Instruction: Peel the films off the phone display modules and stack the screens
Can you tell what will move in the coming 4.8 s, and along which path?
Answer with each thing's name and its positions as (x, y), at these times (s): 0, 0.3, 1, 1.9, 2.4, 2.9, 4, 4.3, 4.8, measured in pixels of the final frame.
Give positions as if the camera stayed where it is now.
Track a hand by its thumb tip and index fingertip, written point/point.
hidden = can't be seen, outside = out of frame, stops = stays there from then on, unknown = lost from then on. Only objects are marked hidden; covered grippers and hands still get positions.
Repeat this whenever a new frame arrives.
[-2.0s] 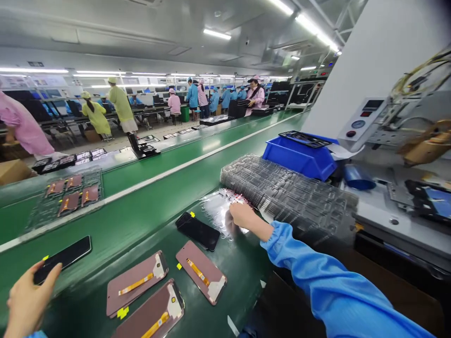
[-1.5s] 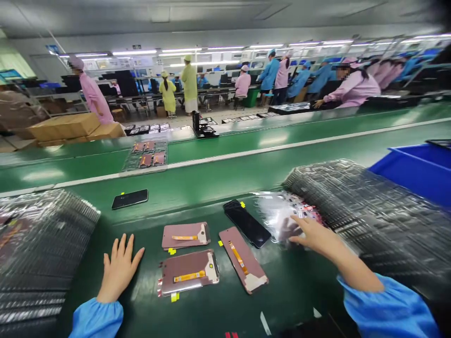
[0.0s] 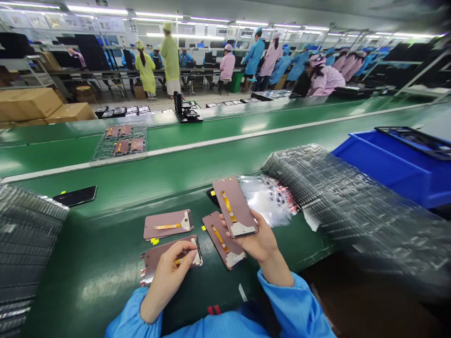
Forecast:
black display module with pink back: (235, 207) (238, 215) (231, 224) (223, 238) (224, 238) (224, 238) hidden hidden hidden
display module with white label: (212, 195) (212, 195) (212, 195) (212, 195) (227, 203) (223, 199) hidden hidden hidden
left hand: (194, 251)/(196, 250) (197, 253)/(200, 251) (210, 264)/(212, 263) (228, 266)/(215, 242) (225, 267)/(216, 242) (226, 266)/(218, 241) (217, 249)/(212, 234) (218, 245)/(216, 231) (215, 242)/(215, 230)
right hand: (247, 209)/(224, 210) (252, 213)/(226, 216) (240, 245)/(231, 232) (235, 227)/(235, 223) (238, 218)/(240, 214) (220, 209)/(236, 200) (226, 245)/(229, 235) (227, 233)/(231, 236) (232, 235)/(228, 222)

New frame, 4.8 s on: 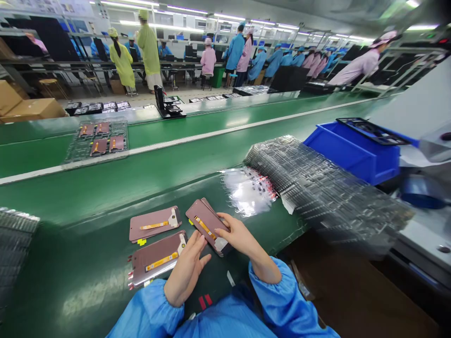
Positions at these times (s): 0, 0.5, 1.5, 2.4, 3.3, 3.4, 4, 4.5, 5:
black display module with pink back: hidden (203, 211) (187, 227) (164, 225) (154, 235) (149, 230) (165, 221) (157, 230) (77, 266)
left hand: (203, 237)/(202, 225) (188, 248)/(189, 233) (190, 250)/(192, 241) (171, 250)/(174, 248) (170, 267)/(178, 255) (164, 256)/(174, 246) (165, 247)/(170, 230) (157, 251)/(159, 240) (83, 276)/(80, 272)
right hand: (219, 228)/(215, 216) (209, 225)/(207, 214) (197, 223)/(199, 221) (206, 282)/(205, 292) (222, 235)/(221, 242) (212, 247)/(208, 252) (148, 329)/(138, 332) (185, 261)/(174, 259) (214, 218)/(221, 219)

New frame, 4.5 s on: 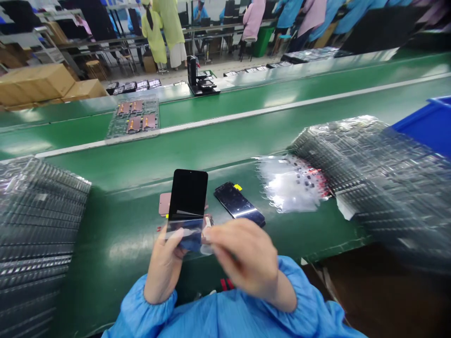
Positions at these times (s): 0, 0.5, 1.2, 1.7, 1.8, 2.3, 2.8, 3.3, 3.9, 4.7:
black display module with pink back: (187, 208) (121, 224) (121, 231) stops
black display module with pink back: (238, 204) (238, 204) (244, 201) (206, 224) (208, 227) (194, 216) (202, 227) (203, 231) (204, 233) (213, 245)
left hand: (184, 227)/(185, 217) (121, 233)/(119, 229) (143, 232)/(138, 222) (209, 245)/(211, 229) (211, 247)/(214, 233) (197, 236)/(198, 226) (201, 259)/(205, 233) (201, 267)/(205, 243) (204, 270)/(205, 248) (208, 276)/(213, 249)
right hand: (215, 244)/(204, 240) (241, 204)/(249, 206) (249, 192)/(252, 196) (222, 206)/(221, 203) (224, 201)/(223, 204) (196, 292)/(197, 298) (260, 243)/(255, 249) (261, 247)/(256, 252) (261, 252)/(258, 258) (250, 232)/(246, 238)

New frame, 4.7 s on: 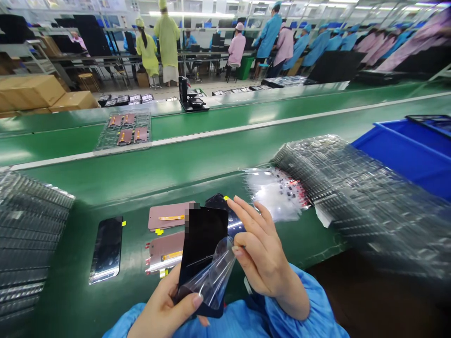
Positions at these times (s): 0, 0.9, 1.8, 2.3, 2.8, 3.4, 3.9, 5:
black display module with pink back: (204, 260) (205, 260) (203, 256) (215, 257) (210, 254) (107, 238) hidden (100, 253)
black display module with pink back: (228, 220) (228, 220) (228, 220) (228, 220) (228, 220) (228, 220) (228, 220) (203, 236)
left hand: (199, 295)/(205, 265) (202, 294)/(209, 267) (200, 289)/(205, 266) (206, 260)/(215, 256) (200, 259)/(212, 256) (111, 249)/(114, 238) unknown
right hand: (240, 245)/(236, 252) (237, 242)/(235, 249) (246, 255)/(238, 260) (192, 243)/(201, 247) (200, 208)/(207, 212) (227, 214)/(232, 213) (227, 221)/(237, 216) (215, 221)/(215, 219)

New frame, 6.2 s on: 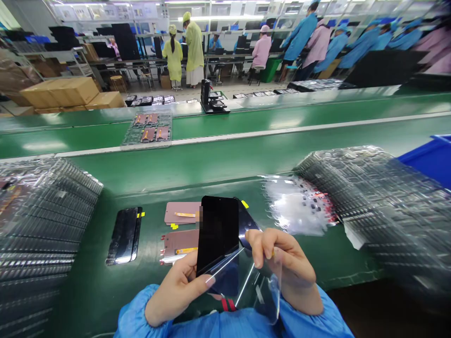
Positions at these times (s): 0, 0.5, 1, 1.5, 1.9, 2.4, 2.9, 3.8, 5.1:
black display module with pink back: (219, 244) (220, 247) (219, 245) (220, 244) (221, 247) (128, 220) (121, 237) stops
black display module with pink back: hidden hidden hidden hidden hidden (245, 227) (247, 227) (219, 236) (222, 244)
left hand: (216, 278)/(224, 258) (216, 283)/(224, 266) (216, 282)/(223, 260) (213, 250)/(222, 248) (210, 254)/(220, 254) (127, 234)/(123, 220) (117, 245)/(114, 239) (218, 257)/(221, 248) (221, 280)/(224, 255)
right hand: (274, 253)/(270, 262) (275, 252)/(271, 264) (273, 253)/(269, 265) (210, 227)/(216, 237) (216, 200)/(224, 211) (244, 212)/(254, 218) (246, 225)/(258, 228) (235, 208)/(233, 217) (279, 251)/(277, 261)

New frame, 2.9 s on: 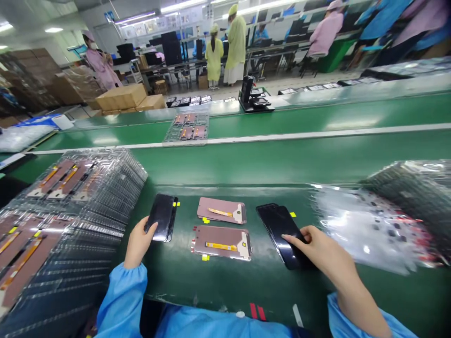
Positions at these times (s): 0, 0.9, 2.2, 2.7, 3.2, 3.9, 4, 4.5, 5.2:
black display module with pink back: (288, 235) (258, 234) (264, 240) (265, 242) (273, 247) (228, 216) (181, 199) (158, 217) (164, 215)
display module with white label: hidden hidden hidden hidden hidden (291, 228) (291, 228) (288, 233) (251, 233)
left hand: (158, 222)/(155, 217) (254, 254)/(256, 248) (258, 275)/(260, 254) (252, 270)/(260, 255) (253, 251)/(265, 252) (213, 226)/(212, 221) (175, 212)/(173, 206) (155, 222)/(149, 215) (250, 261)/(254, 250)
right hand: (285, 233)/(302, 239) (278, 210)/(274, 219) (338, 264)/(331, 275) (333, 262)/(321, 270) (251, 201)/(257, 211) (284, 197)/(296, 212) (287, 211)/(300, 221) (284, 229)/(299, 235) (260, 226)/(254, 230)

